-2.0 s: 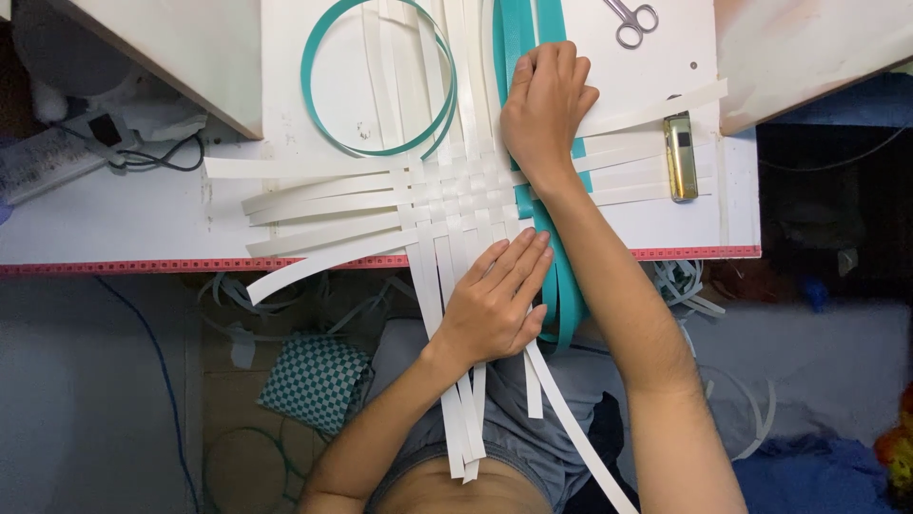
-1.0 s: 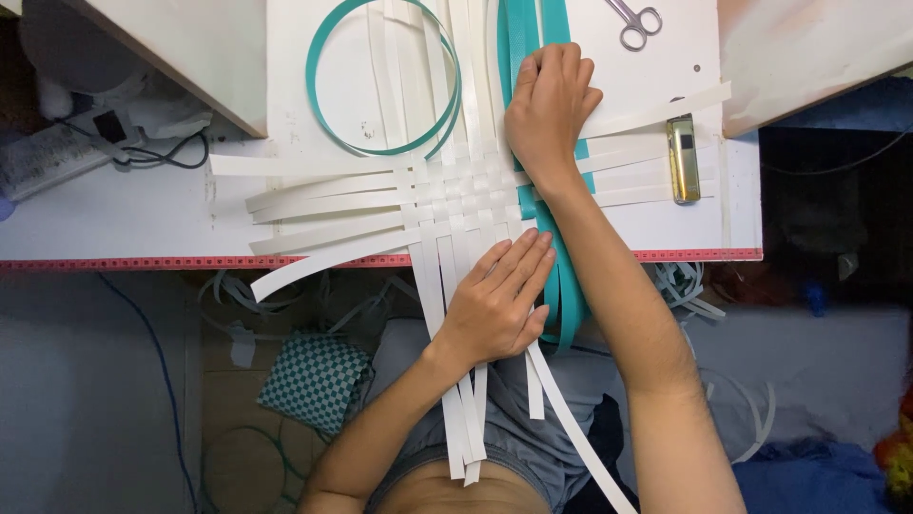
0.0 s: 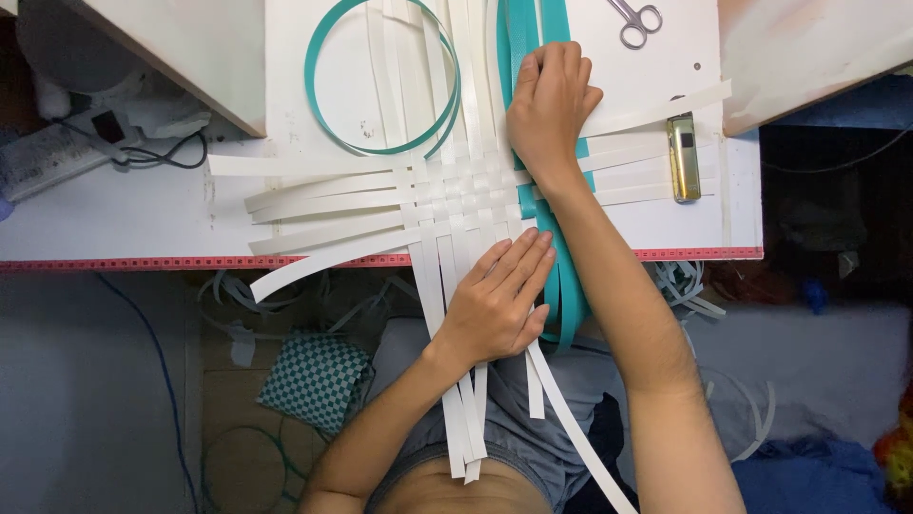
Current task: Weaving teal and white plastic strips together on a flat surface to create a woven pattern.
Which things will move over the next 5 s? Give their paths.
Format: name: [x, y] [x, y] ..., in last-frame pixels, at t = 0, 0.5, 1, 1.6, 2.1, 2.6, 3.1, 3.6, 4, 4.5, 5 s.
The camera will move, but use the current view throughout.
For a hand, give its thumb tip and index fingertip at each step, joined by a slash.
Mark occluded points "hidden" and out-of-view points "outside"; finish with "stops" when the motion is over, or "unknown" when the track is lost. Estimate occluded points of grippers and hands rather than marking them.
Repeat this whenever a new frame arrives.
woven mat of white and teal plastic strips: [485, 196] [485, 190] [489, 179] [492, 174] [491, 180] [479, 176] stops
left hand: [549, 303]/[555, 251] [522, 267]/[533, 236] [518, 59]/[523, 30] [499, 24]/outside [506, 255]/[522, 224] [508, 246]/[521, 194] [499, 247]/[527, 201] [517, 248]/[544, 220] stops
right hand: [537, 64]/[528, 75] [536, 56]/[534, 78] [565, 47]/[557, 65] [569, 42]/[559, 60] [551, 42]/[546, 57] [536, 93]/[519, 96] [564, 128]/[515, 137] [571, 120]/[529, 123] [570, 111]/[527, 132] [559, 137]/[529, 148] [573, 136]/[523, 127]

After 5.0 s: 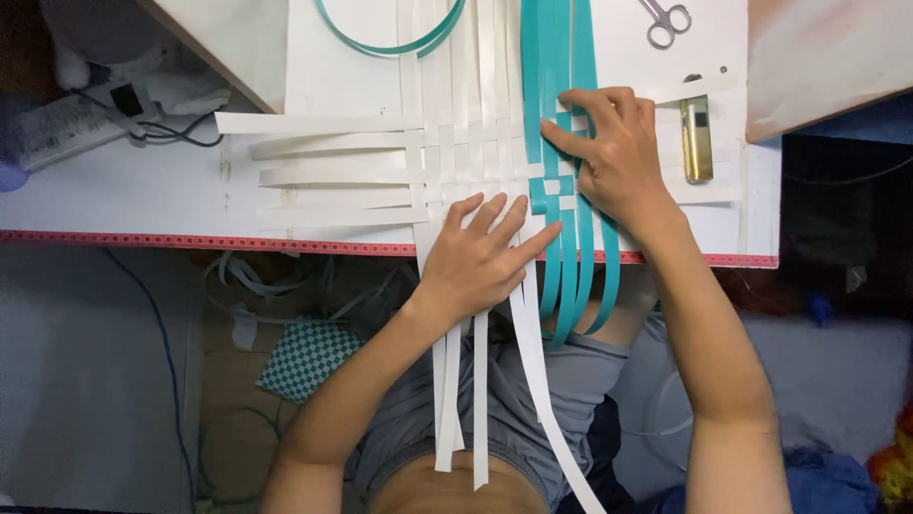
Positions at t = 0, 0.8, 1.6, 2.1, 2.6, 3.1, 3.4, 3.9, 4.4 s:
woven mat of white and teal plastic strips: [492, 171] [497, 179] [500, 180] [500, 173] [500, 172] [500, 149] [498, 139] stops
left hand: [531, 247]/[556, 222] [467, 228]/[489, 200] [425, 209]/[416, 159] [424, 212]/[425, 203] [428, 211]/[425, 187] [424, 218]/[431, 178] [427, 209]/[434, 168] [429, 198]/[432, 181] [429, 197]/[428, 173]
right hand: [592, 136]/[542, 125] [583, 159]/[552, 124] [579, 168]/[555, 139] [596, 199]/[561, 175] [595, 196]/[564, 170] [607, 165]/[567, 138] [608, 161]/[566, 126] [604, 169]/[578, 158] [607, 171]/[579, 145]

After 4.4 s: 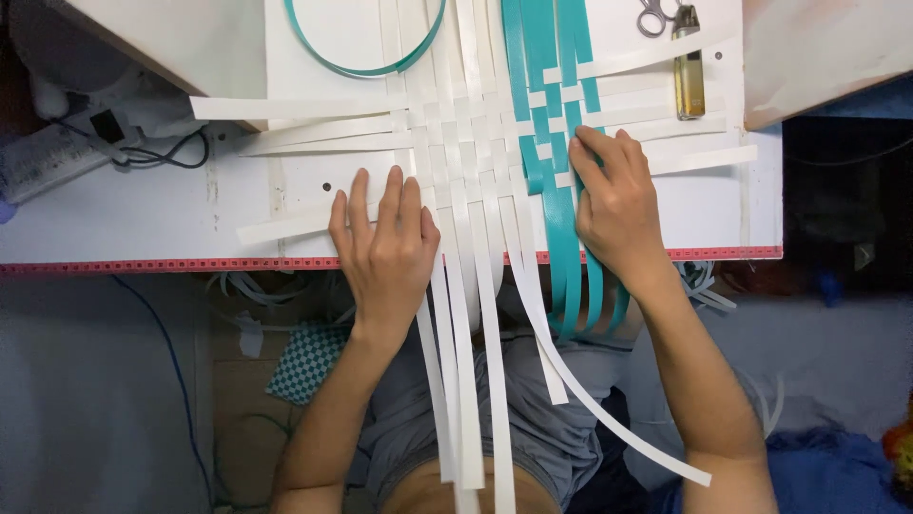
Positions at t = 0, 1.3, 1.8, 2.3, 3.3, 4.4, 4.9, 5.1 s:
woven mat of white and teal plastic strips: [486, 147] [481, 141] [477, 139] [475, 141] [482, 156] [491, 183] stops
left hand: [419, 209]/[415, 186] [541, 270]/[555, 229] [542, 271]/[570, 228] [541, 276]/[576, 242] [543, 304]/[577, 268] [538, 226]/[525, 214] [532, 231]/[525, 237] [524, 230]/[521, 237]
right hand: [602, 171]/[571, 146] [590, 190]/[555, 171] [578, 193]/[551, 162] [520, 110]/[536, 102] outside [578, 18]/[571, 36] [576, 22]/[566, 37] [565, 26]/[557, 44]

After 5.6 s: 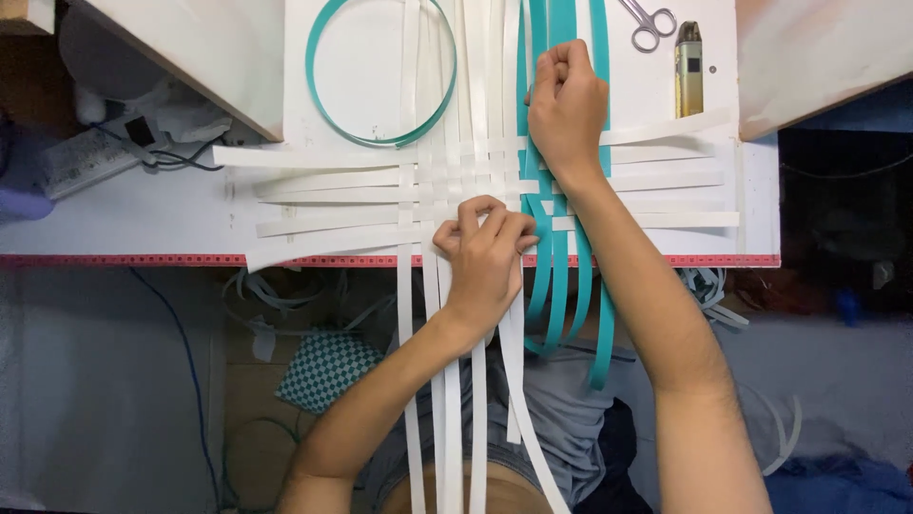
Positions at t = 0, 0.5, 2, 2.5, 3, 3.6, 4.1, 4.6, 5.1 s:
left hand: [516, 235]/[530, 235] [541, 254]/[537, 218] [539, 258]/[541, 237] [535, 250]/[540, 232] [535, 252]/[541, 222] [540, 255]/[540, 221] [509, 255]/[536, 228] [523, 249]/[534, 233] [549, 266]/[537, 241]
right hand: [548, 56]/[544, 74] [543, 68]/[542, 64] [537, 60]/[526, 29] [540, 48]/[530, 35] [540, 52]/[533, 8] [540, 54]/outside [540, 47]/outside [538, 43]/outside [550, 49]/[533, 15]

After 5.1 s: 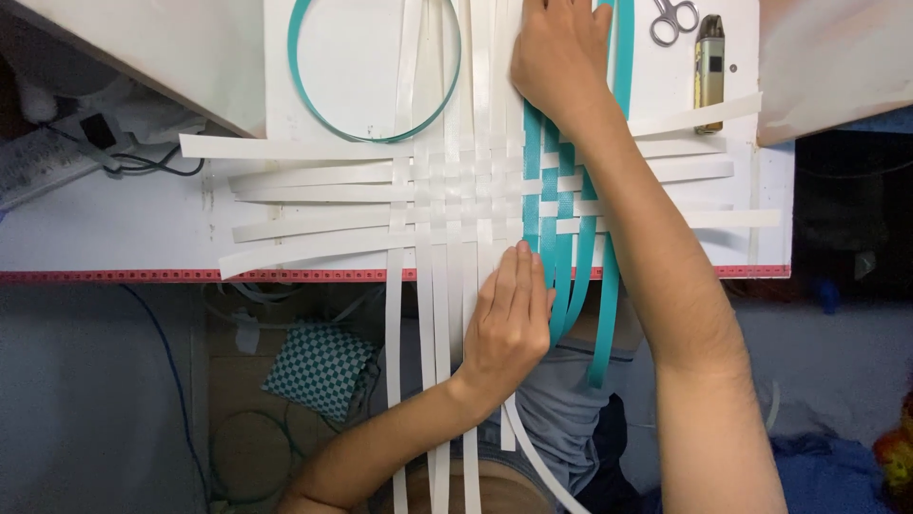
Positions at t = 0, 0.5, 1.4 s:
left hand: [550, 283]/[538, 256] [538, 286]/[536, 267] [542, 273]/[536, 288]

